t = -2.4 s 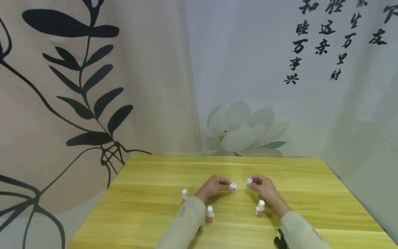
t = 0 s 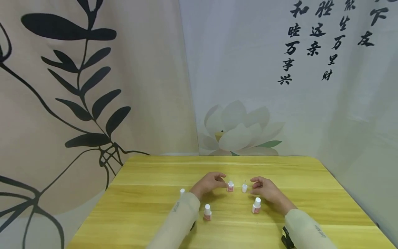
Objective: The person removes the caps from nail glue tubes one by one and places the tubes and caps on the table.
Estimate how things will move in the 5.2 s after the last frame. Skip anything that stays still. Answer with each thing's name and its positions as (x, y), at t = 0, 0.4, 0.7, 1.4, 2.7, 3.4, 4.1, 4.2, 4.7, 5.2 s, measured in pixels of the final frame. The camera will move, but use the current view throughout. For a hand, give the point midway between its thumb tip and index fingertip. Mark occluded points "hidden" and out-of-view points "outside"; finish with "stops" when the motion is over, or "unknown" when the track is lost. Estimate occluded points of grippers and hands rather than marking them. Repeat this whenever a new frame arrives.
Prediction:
left hand: (224, 181) (222, 170) (223, 165) (242, 169) (253, 195) (255, 199) stops
right hand: (247, 186) (256, 182) (261, 181) (263, 192) (254, 205) stops

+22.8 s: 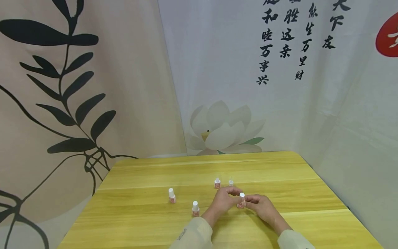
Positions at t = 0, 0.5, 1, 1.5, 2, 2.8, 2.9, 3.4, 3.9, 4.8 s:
white nail glue cap with brush: (242, 196) (241, 195) (242, 193) (240, 191) (238, 191) (235, 192) (234, 192) (232, 193) stops
left hand: (240, 196) (240, 196) (240, 194) (238, 191) (236, 190) (232, 192) (231, 193) (229, 194) stops

